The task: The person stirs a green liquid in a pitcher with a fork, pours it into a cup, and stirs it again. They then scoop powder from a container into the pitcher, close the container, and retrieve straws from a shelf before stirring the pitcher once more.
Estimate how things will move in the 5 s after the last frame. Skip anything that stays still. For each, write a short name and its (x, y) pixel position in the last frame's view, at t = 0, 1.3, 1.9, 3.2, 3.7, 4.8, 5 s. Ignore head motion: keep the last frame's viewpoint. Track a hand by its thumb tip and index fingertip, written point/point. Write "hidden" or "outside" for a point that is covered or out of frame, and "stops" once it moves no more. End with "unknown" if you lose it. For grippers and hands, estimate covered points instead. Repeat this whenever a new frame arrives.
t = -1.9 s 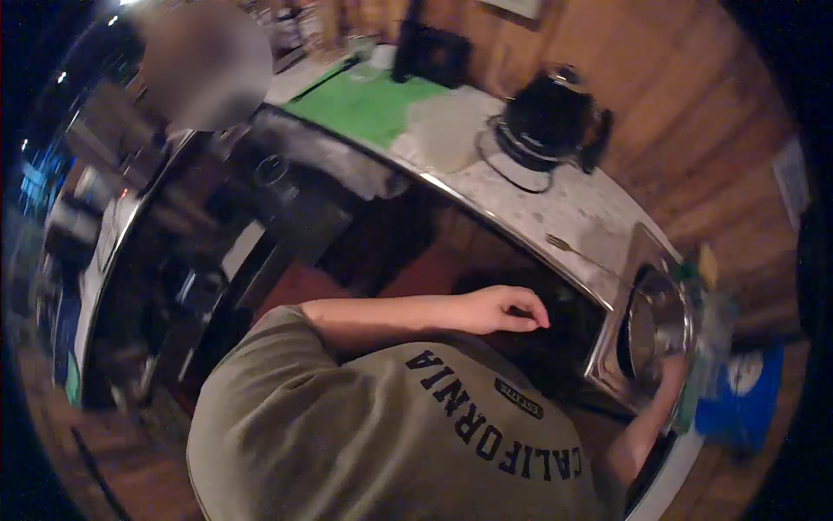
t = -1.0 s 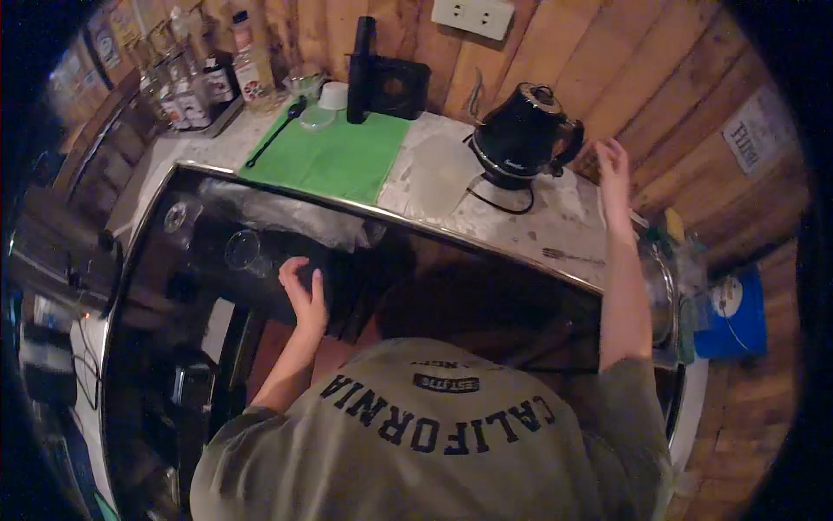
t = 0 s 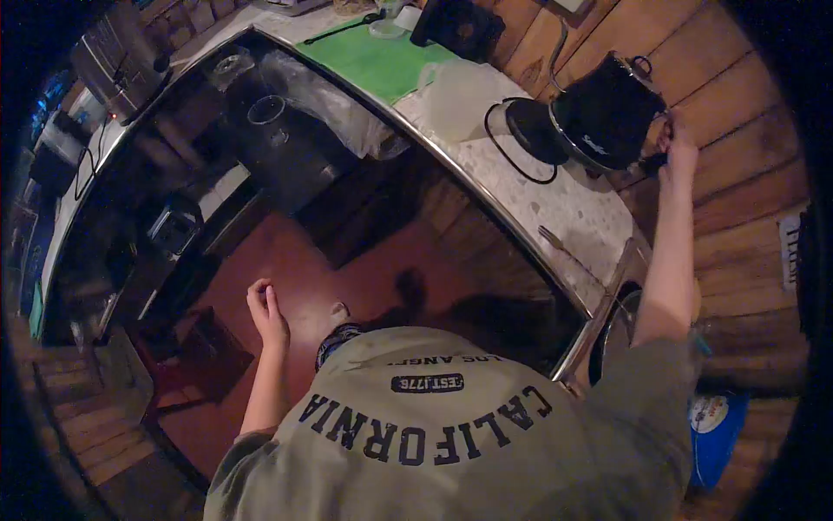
black gooseneck kettle: (608, 115) (595, 142) (605, 138) (610, 131) (609, 130) stops
left hand: (269, 288)/(267, 281) (292, 363)/(287, 365) (297, 368)/(293, 371) stops
right hand: (673, 111)/(667, 120) (648, 82)/(658, 106) (654, 76)/(652, 90) (653, 59)/(651, 71) (646, 56)/(646, 71) (645, 50)/(660, 81) (643, 52)/(662, 80)

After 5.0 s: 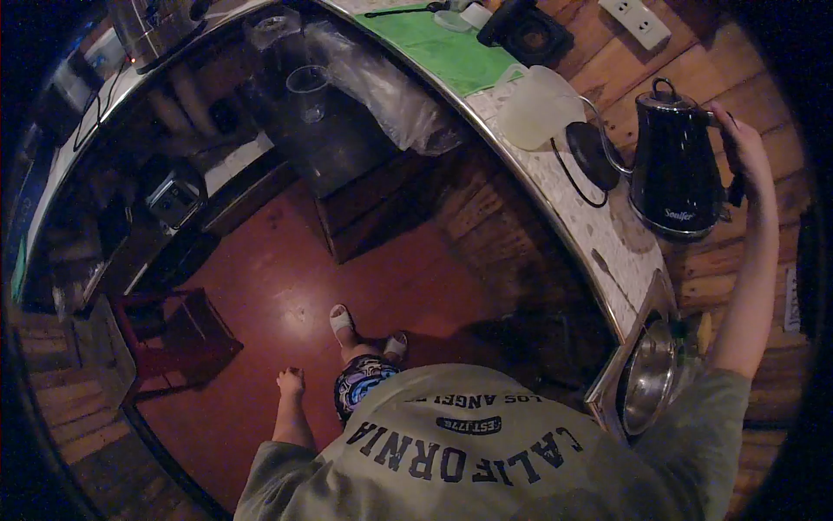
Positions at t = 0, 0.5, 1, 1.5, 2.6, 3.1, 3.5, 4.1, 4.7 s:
left hand: (302, 369)/(293, 371) (299, 369)/(293, 369) (289, 381)/(282, 382) (290, 384)/(284, 385) (290, 385)/(286, 387) (295, 385)/(289, 386) (294, 380)/(287, 381) stops
right hand: (715, 107)/(723, 133) (703, 100)/(719, 130) (701, 100)/(716, 135) (707, 100)/(718, 137) (706, 110)/(709, 122) (707, 130)/(696, 107) (707, 125)/(698, 109) (710, 133)/(701, 111) (708, 125)/(704, 133)

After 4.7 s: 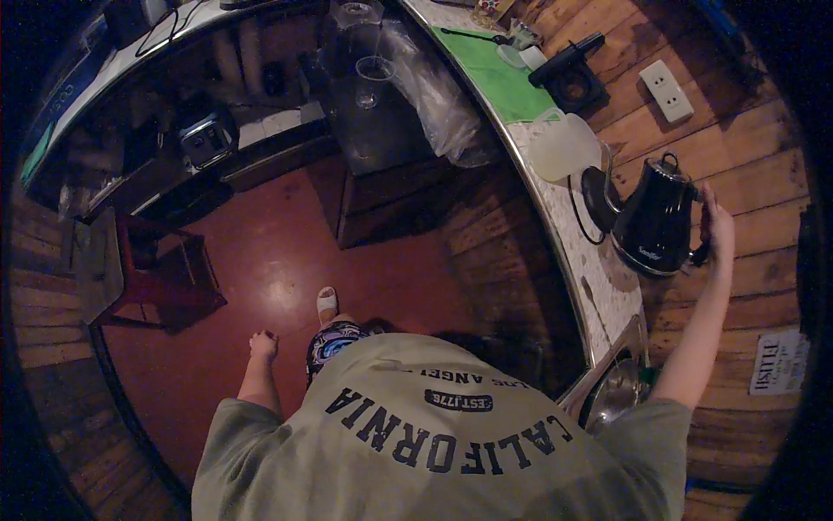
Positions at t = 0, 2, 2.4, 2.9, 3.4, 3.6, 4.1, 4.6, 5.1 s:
black gooseneck kettle: (656, 219) (633, 190) stops
clear container of green powder: hidden (58, 229) (90, 218) (317, 137) (461, 221) (460, 221) (438, 178) (447, 172) (436, 124)
dark rectangular container lid: hidden hidden (93, 204) (326, 131) (458, 207) (460, 208) (439, 88) (379, 134) (377, 111)
left hand: (276, 337)/(269, 336) (75, 242)/(49, 237) (93, 232)/(81, 198) (295, 146)/(340, 91) (441, 213)/(489, 185) (437, 214)/(485, 188) (414, 104)/(460, 73) (362, 150)/(372, 111) (380, 147)/(428, 120)
right hand: (705, 194)/(700, 200) (712, 215)/(709, 224) (241, 135)/(248, 126) (314, 166)/(358, 120) (425, 226)/(475, 212) (426, 219)/(471, 214) (431, 199)/(461, 197) (417, 203)/(478, 199) (416, 150)/(480, 137)

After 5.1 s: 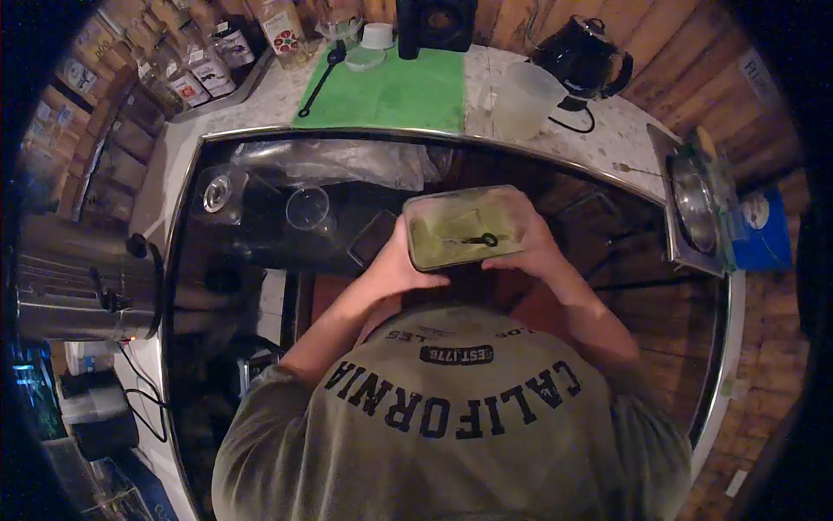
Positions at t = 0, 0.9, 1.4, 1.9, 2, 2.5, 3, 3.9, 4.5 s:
clear container of green powder: (462, 228) (491, 197) (488, 195) (475, 188) (476, 184) (476, 180) (474, 182) (470, 179) (455, 184)
metal spoon with black handle: (469, 240) (501, 204) (515, 217) (509, 218) (507, 219) (511, 192) (507, 177) (585, 91) (573, 97)
left hand: (444, 283)/(429, 214) (482, 234)/(442, 190) (479, 228)/(436, 189) (469, 226)/(422, 184) (471, 224)/(425, 182) (463, 220)/(425, 176) (458, 226)/(422, 180) (467, 225)/(416, 181) (451, 231)/(403, 190)
right hand: (483, 267)/(494, 193) (522, 206)/(522, 194) (537, 214)/(531, 202) (530, 219)/(526, 215) (527, 219)/(520, 210) (534, 180)/(527, 182) (547, 163)/(543, 172) (623, 105)/(619, 108) (594, 107)/(596, 101)

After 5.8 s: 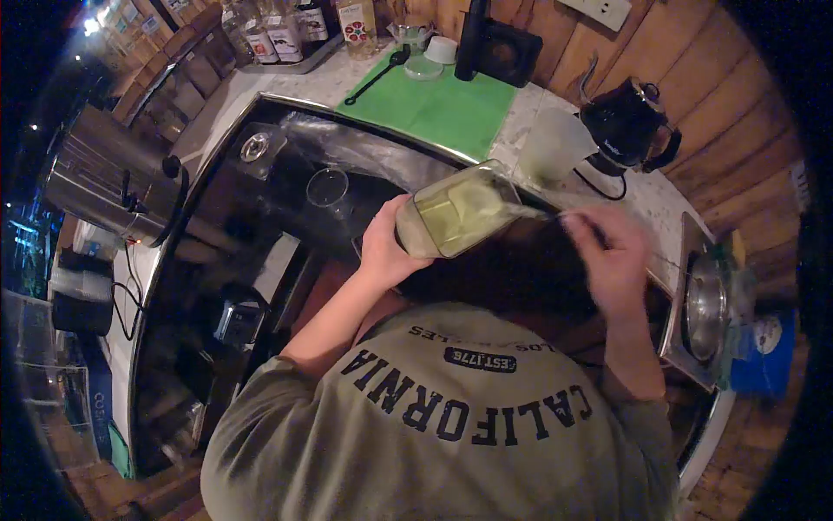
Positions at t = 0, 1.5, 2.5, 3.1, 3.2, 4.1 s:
metal spoon with black handle: (523, 211) (465, 236) (576, 167) (589, 151) stops
right hand: (571, 220)/(577, 213) (500, 229)/(496, 232) (621, 190)/(618, 193) (612, 172)/(614, 164) (612, 174)/(613, 166) (610, 181)/(609, 171)

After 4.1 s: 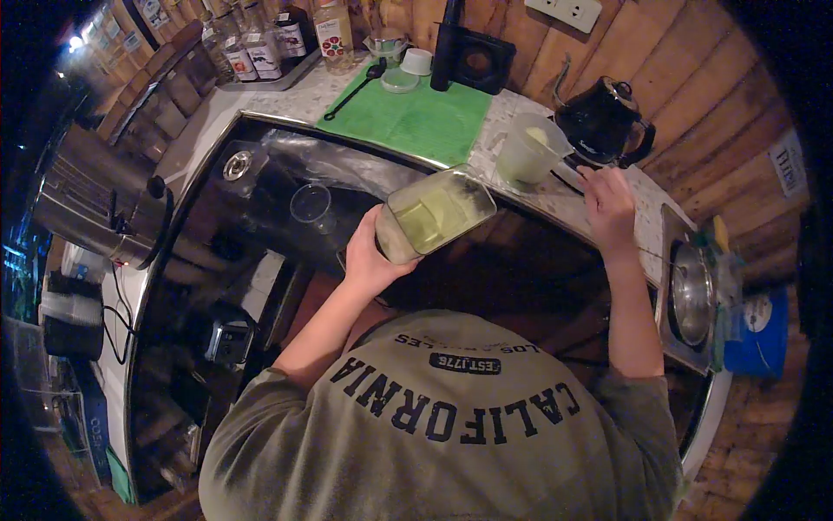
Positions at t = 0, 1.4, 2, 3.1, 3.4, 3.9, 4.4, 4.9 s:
metal spoon with black handle: (560, 155) (444, 259) (442, 263) (452, 235) (466, 230) (471, 232) (487, 217) (574, 161)
right hand: (587, 180)/(585, 170) (466, 263)/(472, 256) (465, 266)/(465, 258) (491, 225)/(486, 228) (508, 225)/(503, 230) (515, 228)/(510, 235) (530, 220)/(528, 223) (613, 182)/(611, 186)

